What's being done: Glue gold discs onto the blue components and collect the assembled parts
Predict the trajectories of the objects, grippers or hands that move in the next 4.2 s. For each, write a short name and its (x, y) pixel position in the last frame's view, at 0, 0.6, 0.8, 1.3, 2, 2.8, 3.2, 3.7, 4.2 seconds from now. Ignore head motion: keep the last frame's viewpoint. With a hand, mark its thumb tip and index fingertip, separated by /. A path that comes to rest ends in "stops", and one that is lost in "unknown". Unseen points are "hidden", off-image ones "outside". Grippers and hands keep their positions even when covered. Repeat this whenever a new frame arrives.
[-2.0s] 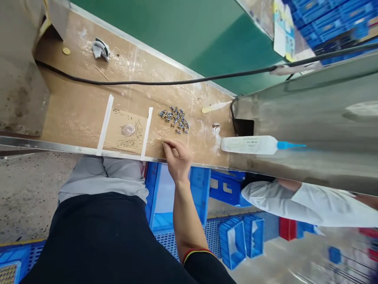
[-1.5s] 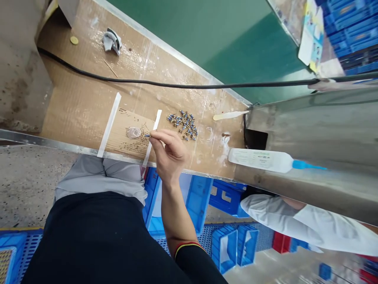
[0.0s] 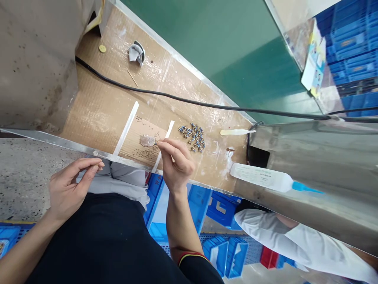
small blue component: (157, 142) (158, 141) (157, 140) (160, 139) (131, 170) (129, 171) (129, 173) (130, 176) (134, 183)
small gold disc: (99, 166) (98, 166) (97, 164) (105, 165) (126, 168) (126, 171) (127, 174) (128, 174) (131, 180)
left hand: (96, 166)/(100, 160) (98, 166)/(101, 161) (100, 166)/(102, 158) (109, 167)/(110, 158) (128, 170)/(134, 161) (125, 172)/(133, 162) (125, 175)/(134, 162) (124, 176)/(133, 166) (128, 176)/(138, 173)
right hand: (163, 146)/(155, 145) (165, 145)/(158, 143) (164, 143)/(157, 141) (168, 142)/(161, 140) (137, 169)/(133, 169) (136, 175)/(131, 175) (135, 177)/(131, 178) (134, 180)/(130, 182) (139, 174)/(139, 174)

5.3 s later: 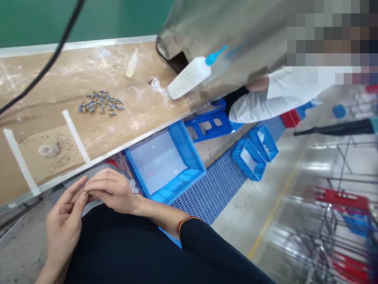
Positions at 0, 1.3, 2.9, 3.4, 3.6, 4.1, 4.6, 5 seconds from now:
small blue component: hidden hidden hidden hidden (83, 142) (44, 157) stops
small gold disc: hidden hidden hidden hidden hidden (22, 211) (13, 205) (10, 205)
left hand: (87, 191)/(84, 176) (101, 192)/(93, 176) unknown
right hand: (96, 191)/(85, 191) (136, 147)/(136, 149) (64, 132)/(74, 136) (93, 140)/(89, 141) (88, 141)/(85, 140) (53, 155)/(42, 160) stops

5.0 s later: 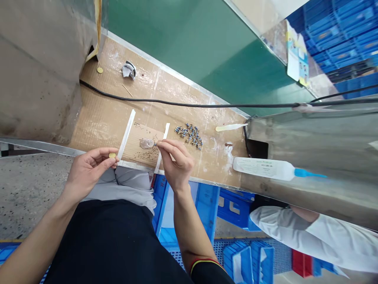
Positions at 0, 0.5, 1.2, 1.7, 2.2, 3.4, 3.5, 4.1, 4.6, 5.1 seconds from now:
small blue component: (155, 144) (154, 145) (157, 141) (148, 163) (144, 166) (139, 172) (138, 173) (137, 173) (135, 175) (133, 175)
small gold disc: (112, 155) (113, 157) (117, 158) (127, 163) (126, 166) (133, 170) (133, 171) (132, 173) stops
left hand: (121, 157)/(118, 151) (115, 153)/(117, 153) (120, 159)/(123, 154) (131, 165)/(134, 158) (130, 166)/(128, 162) (135, 173)/(141, 161) (134, 173)/(141, 162) (132, 177)/(141, 166) (131, 178)/(138, 164) (127, 179)/(140, 164)
right hand: (161, 146)/(154, 145) (161, 146)/(154, 145) (164, 142)/(157, 141) (152, 164)/(151, 162) (149, 166)/(149, 165) (147, 172)/(145, 171) (145, 173)/(142, 171) (145, 173)/(140, 173) (142, 177)/(137, 176) (139, 182)/(135, 180)

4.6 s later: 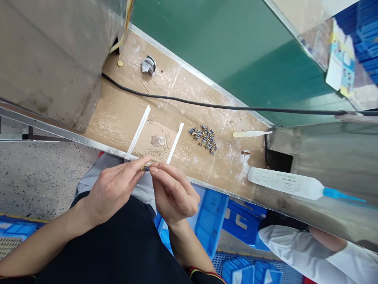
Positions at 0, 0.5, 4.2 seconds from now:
left hand: (142, 171)/(151, 158) (138, 172)/(153, 158) (186, 182)/(179, 155)
right hand: (153, 171)/(150, 169) (150, 176)/(149, 173) (177, 167)/(176, 169)

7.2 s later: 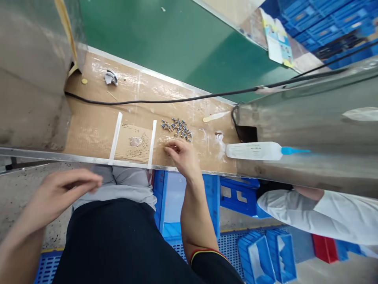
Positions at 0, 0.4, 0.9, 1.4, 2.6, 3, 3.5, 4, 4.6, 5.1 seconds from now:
small blue component: hidden (164, 148) (150, 143) (143, 142) (143, 143) (143, 143) (143, 139) (147, 142) (128, 160) (129, 161)
small gold disc: hidden hidden (113, 154) (113, 154) (113, 152) (114, 152) (112, 152) (116, 155) (125, 161) (125, 162)
left hand: (97, 183)/(97, 180) (115, 162)/(119, 157) (116, 152)/(120, 151) (114, 152)/(120, 150) (115, 152)/(119, 149) (116, 152)/(120, 149) (116, 152)/(119, 148) (120, 157)/(122, 149) (128, 164)/(131, 154) (128, 165)/(132, 156)
right hand: (167, 149)/(165, 148) (166, 148)/(162, 146) (154, 143)/(151, 143) (148, 142)/(142, 143) (148, 144)/(142, 144) (149, 142)/(143, 143) (149, 140)/(143, 139) (152, 143)/(148, 140) (134, 161)/(129, 158) (134, 162)/(128, 160)

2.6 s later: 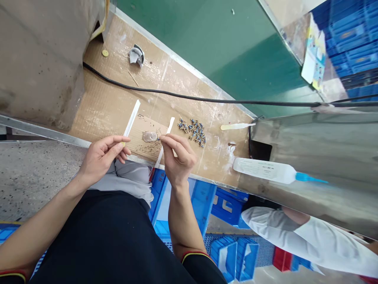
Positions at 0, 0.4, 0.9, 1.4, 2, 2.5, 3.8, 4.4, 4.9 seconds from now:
small blue component: (159, 139) (159, 138) (160, 134) (166, 139) (143, 156) (143, 157) (144, 164) (146, 166) hidden
small gold disc: (124, 143) (124, 143) (122, 142) (127, 146) (137, 155) (138, 157) (140, 161) (145, 164) hidden
left hand: (127, 143)/(130, 141) (128, 143)/(131, 140) (128, 144)/(130, 138) (131, 149)/(133, 141) (140, 159)/(145, 149) (140, 161)/(146, 151) (138, 161)/(146, 151) (137, 161)/(146, 150) (157, 169)/(155, 154)
right hand: (165, 140)/(157, 139) (166, 139)/(159, 139) (167, 136)/(160, 134) (171, 140)/(168, 137) (149, 158)/(147, 155) (149, 159)/(146, 157) (152, 162)/(150, 158) (152, 163)/(147, 161) (153, 173)/(153, 171)

